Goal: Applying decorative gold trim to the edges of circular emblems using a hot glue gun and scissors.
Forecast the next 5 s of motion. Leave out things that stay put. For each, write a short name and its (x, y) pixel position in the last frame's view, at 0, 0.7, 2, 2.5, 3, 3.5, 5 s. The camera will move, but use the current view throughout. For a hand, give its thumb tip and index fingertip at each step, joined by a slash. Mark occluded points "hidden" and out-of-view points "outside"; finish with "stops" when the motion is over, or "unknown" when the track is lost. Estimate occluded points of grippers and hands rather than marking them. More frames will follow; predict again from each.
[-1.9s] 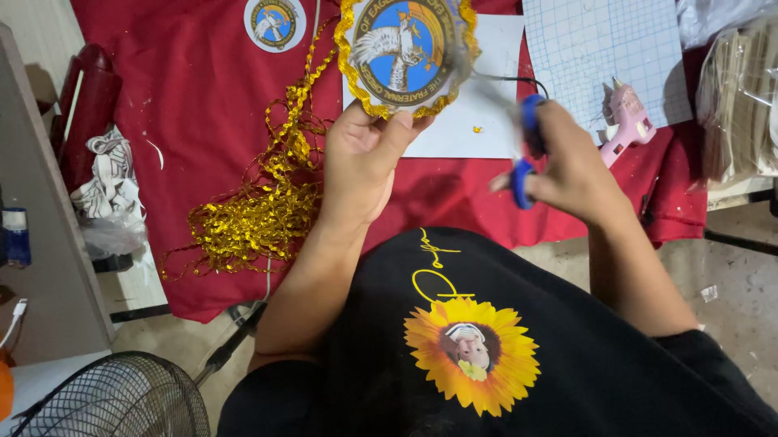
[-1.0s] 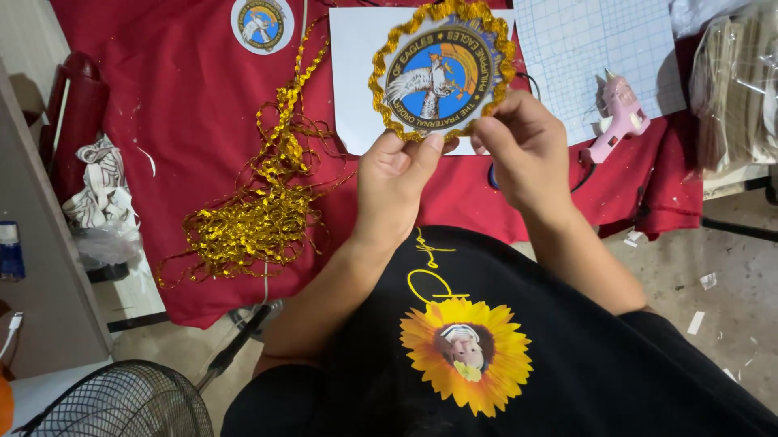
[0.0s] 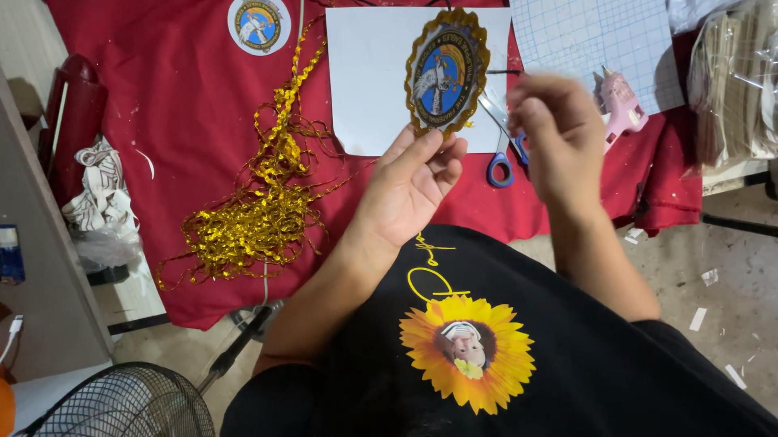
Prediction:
gold-trimmed round emblem: (446, 73) (441, 83) (479, 112) (500, 89) (482, 82) (466, 68) (426, 99)
left hand: (431, 138)/(437, 119) (444, 149)/(440, 123) (454, 163)/(444, 142) (461, 156)/(455, 133) (448, 144)/(440, 130) (441, 137)/(437, 125) (381, 97)/(402, 97)
right hand: (529, 103)/(526, 95) (497, 125)/(498, 120) (501, 156)/(510, 151) (475, 144)/(483, 131) (520, 107)/(519, 103) (473, 129)/(473, 123) (463, 118)/(452, 128)

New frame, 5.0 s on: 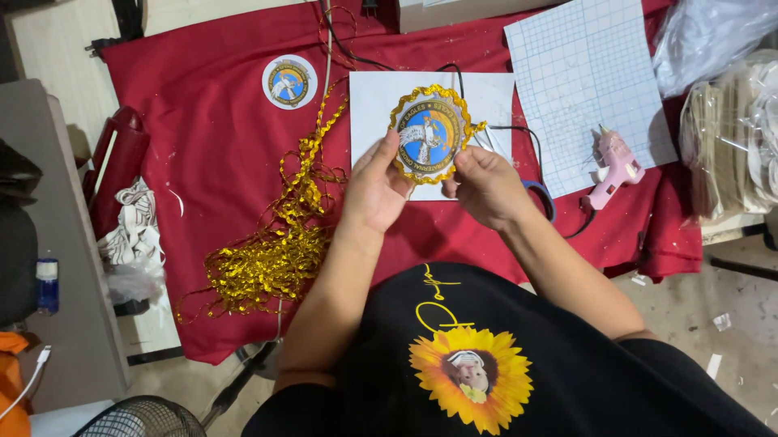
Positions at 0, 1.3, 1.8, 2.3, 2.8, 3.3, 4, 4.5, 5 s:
gold-trimmed round emblem: (429, 135) (421, 139) outside hidden hidden hidden hidden hidden hidden
blue-handled scissors: (532, 194) (532, 194) (532, 194) (532, 194) (511, 182) (505, 188) (528, 218) stops
gold sequin trim: (274, 252) (274, 252) (274, 252) (274, 252) (277, 245) (263, 264) (286, 265) (301, 239) (305, 201)
round eagle emblem: (289, 83) (289, 83) (289, 83) (289, 83) (289, 83) (289, 83) (289, 83) (289, 83) (280, 67)
left hand: (389, 132)/(407, 132) (393, 148)/(401, 151) (392, 163)/(393, 155) (441, 165)/(434, 154) (429, 163)/(425, 165) (377, 180)/(386, 176) (339, 196)/(344, 184) (319, 123)/(290, 103) (297, 101)/(284, 92)
right hand: (463, 151)/(453, 161) (451, 135)/(447, 144) (506, 8)/(507, 15) unknown

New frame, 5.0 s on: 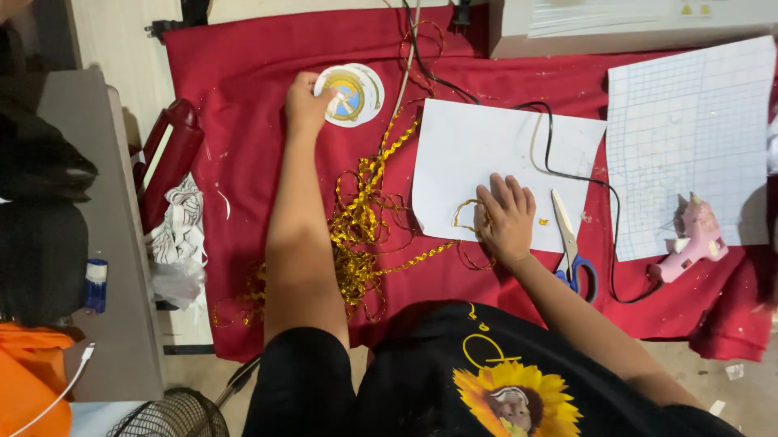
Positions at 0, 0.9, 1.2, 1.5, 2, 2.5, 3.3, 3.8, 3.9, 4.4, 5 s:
gold sequin trim: (353, 249) (347, 249) (349, 249) (349, 248) (298, 270) (292, 276) (350, 249) (302, 294) (303, 297) (302, 296) (314, 287)
round eagle emblem: (342, 95) (354, 102) (340, 89) (361, 92) (389, 104) (388, 111) (339, 92) (416, 185) (471, 250) (439, 322) (160, 263)
stack of round eagle emblems: (362, 93) (362, 99) (362, 100) (361, 102) hidden hidden (348, 82) (344, 100) stops
left hand: (334, 91)/(322, 79) (344, 102)/(335, 86) (322, 89)/(314, 80) (338, 93)/(336, 91) (368, 116)/(348, 92) (374, 119)/(355, 97) (310, 86)/(309, 90) (362, 134)/(372, 130) (421, 176)/(433, 173) (390, 221)/(400, 217) (109, 220)/(114, 216)
right hand: (481, 207)/(480, 189) (476, 207)/(475, 189) (475, 207)/(475, 188) (474, 208)/(474, 189) (472, 209)/(472, 189) (471, 210)/(471, 191) (474, 210)/(474, 193) (523, 183)/(510, 177) (534, 183)/(516, 179) (512, 207)/(506, 210) (482, 210)/(479, 213)

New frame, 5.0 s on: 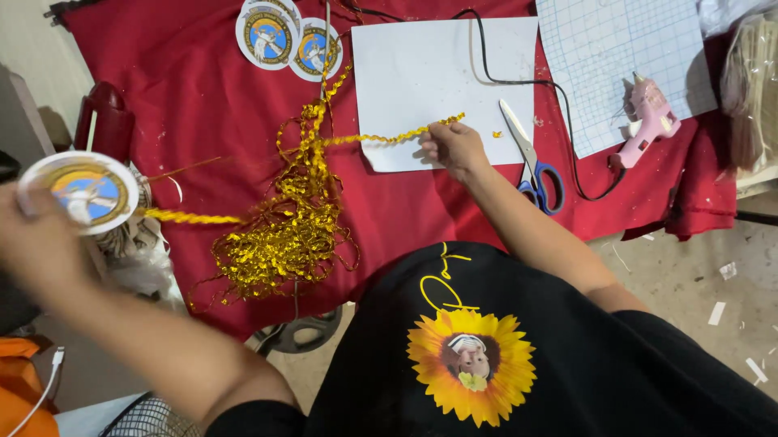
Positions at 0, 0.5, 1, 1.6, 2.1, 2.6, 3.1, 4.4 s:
gold sequin trim: (282, 233) (277, 227) (277, 218) stops
round eagle emblem: (81, 193) (418, 170) (420, 168) (420, 171) (421, 168) (421, 167) (422, 165) (425, 108)
pink hot glue gun: (650, 119) (650, 119) (650, 119) (650, 119) (650, 119) (650, 119) (650, 119) (642, 102)
left hand: (43, 186)/(49, 183) (406, 145)/(407, 128) (411, 148)/(410, 141) (412, 149)/(411, 137) (413, 146)/(411, 140) (414, 147)/(412, 138) (413, 143)/(412, 136) (423, 143)/(424, 121)
right hand: (433, 124)/(432, 129) (421, 138)/(413, 123) (420, 120)/(412, 97) (437, 117)/(438, 99) (441, 101)/(435, 75) (445, 75)/(446, 46) (453, 119)/(454, 90) (633, 120)/(642, 124)

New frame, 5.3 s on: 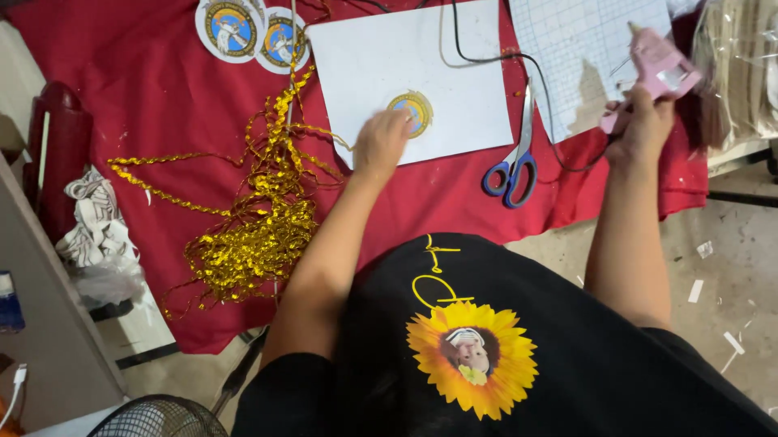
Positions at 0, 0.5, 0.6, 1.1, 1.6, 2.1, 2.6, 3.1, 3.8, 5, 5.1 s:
round eagle emblem: (410, 114) (398, 120) (394, 109) (418, 120) (410, 115) stops
pink hot glue gun: (658, 70) (625, 89) (624, 97) (624, 97) (624, 97) (630, 90) (605, 65) (448, 85) (452, 83) (597, 74) (597, 74)
left hand: (414, 129)/(409, 110) (401, 108)/(394, 84) (393, 95)/(385, 83) (394, 139)/(395, 121) (409, 152)/(411, 130) (409, 149)/(412, 127) (412, 151)/(414, 130) (411, 148)/(410, 134) (412, 149)/(411, 135) (403, 144)/(404, 128) (403, 142)/(404, 127)
right hand: (636, 89)/(650, 77) (614, 107)/(619, 110) (552, 111)/(552, 103) (425, 101)/(417, 92) (562, 100)/(575, 89) (619, 102)/(632, 103) (585, 92)/(605, 67) (449, 101)/(458, 87) (454, 102)/(471, 84) (410, 0)/outside outside

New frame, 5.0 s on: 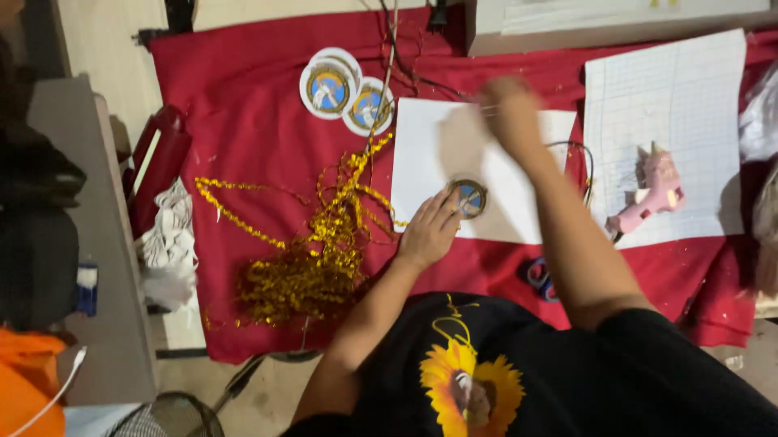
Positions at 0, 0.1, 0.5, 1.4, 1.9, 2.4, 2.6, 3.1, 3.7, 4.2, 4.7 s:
round eagle emblem: (467, 198) (465, 200) (459, 197) (478, 199) (485, 211) stops
pink hot glue gun: (654, 189) (654, 189) (654, 189) (654, 189) (654, 189) (715, 184) (697, 211) (683, 222) (677, 219) stops
translucent glue stick: hidden hidden hidden hidden (561, 212) (555, 192) (568, 193) (553, 198) stops
left hand: (455, 225)/(458, 210) (455, 223)/(458, 209) (452, 224)/(452, 212) (486, 262)/(485, 213) (532, 229)/(547, 208) (522, 214)/(538, 195) (524, 211)/(546, 190) (497, 215)/(532, 192) stops
right hand: (481, 102)/(492, 95) (455, 98)/(462, 92) (589, 1)/outside (619, 217)/(615, 204) (646, 207)/(668, 210) (661, 217)/(676, 188) (688, 246)/(662, 206) (681, 258)/(647, 224) (676, 256)/(643, 231) stops

